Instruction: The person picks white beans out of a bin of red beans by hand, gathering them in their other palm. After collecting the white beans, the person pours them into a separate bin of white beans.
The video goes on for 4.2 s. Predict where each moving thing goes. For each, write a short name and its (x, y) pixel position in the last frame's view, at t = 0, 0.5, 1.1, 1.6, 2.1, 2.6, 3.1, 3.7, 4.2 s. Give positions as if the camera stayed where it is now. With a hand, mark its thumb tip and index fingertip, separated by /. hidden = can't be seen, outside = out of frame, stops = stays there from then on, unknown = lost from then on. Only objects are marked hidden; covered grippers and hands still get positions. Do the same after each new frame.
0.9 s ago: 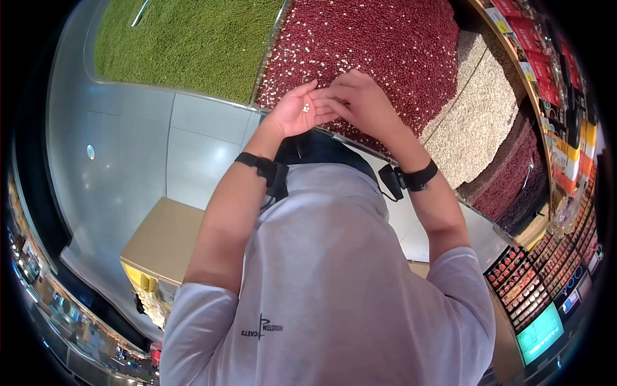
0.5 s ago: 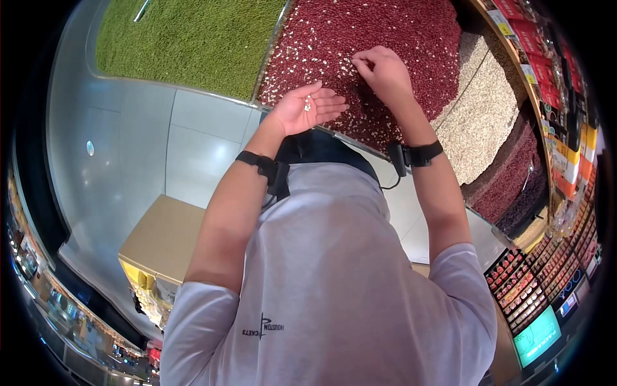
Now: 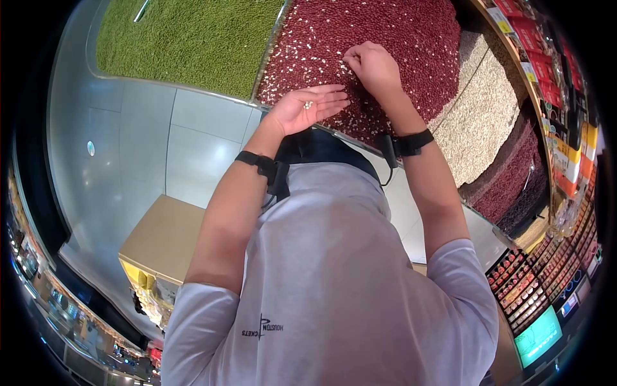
left hand: (324, 90)/(341, 86) (315, 74)/(339, 83) (316, 76)/(340, 87) unknown
right hand: (346, 56)/(350, 53) (329, 95)/(324, 89) (340, 53)/(344, 48) (351, 51)/(352, 47) (361, 69)/(350, 70) (354, 69)/(355, 65) (345, 68)/(345, 59) (375, 64)/(371, 62) (350, 85)/(342, 86)

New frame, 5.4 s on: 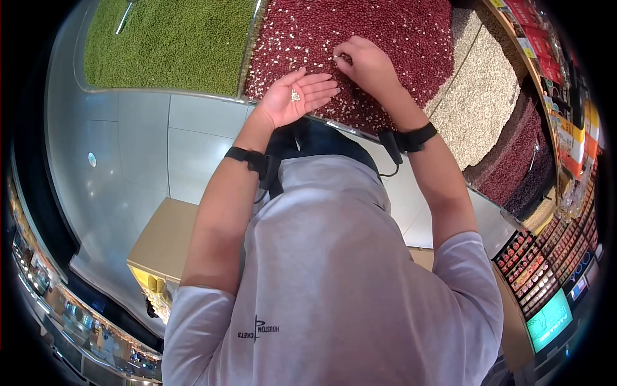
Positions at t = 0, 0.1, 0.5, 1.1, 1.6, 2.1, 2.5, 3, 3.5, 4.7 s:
single white bean: hidden hidden hidden hidden hidden hidden (353, 52) (375, 56) hidden hidden
right hand: (340, 57)/(340, 51) (346, 55)/(347, 49) (339, 70)/(337, 66) (364, 53)/(365, 47) (348, 57)/(349, 50) (342, 56)/(344, 50) (355, 55)/(357, 50) (374, 58)/(376, 54) (306, 93)/(301, 91) (305, 103)/(305, 97)

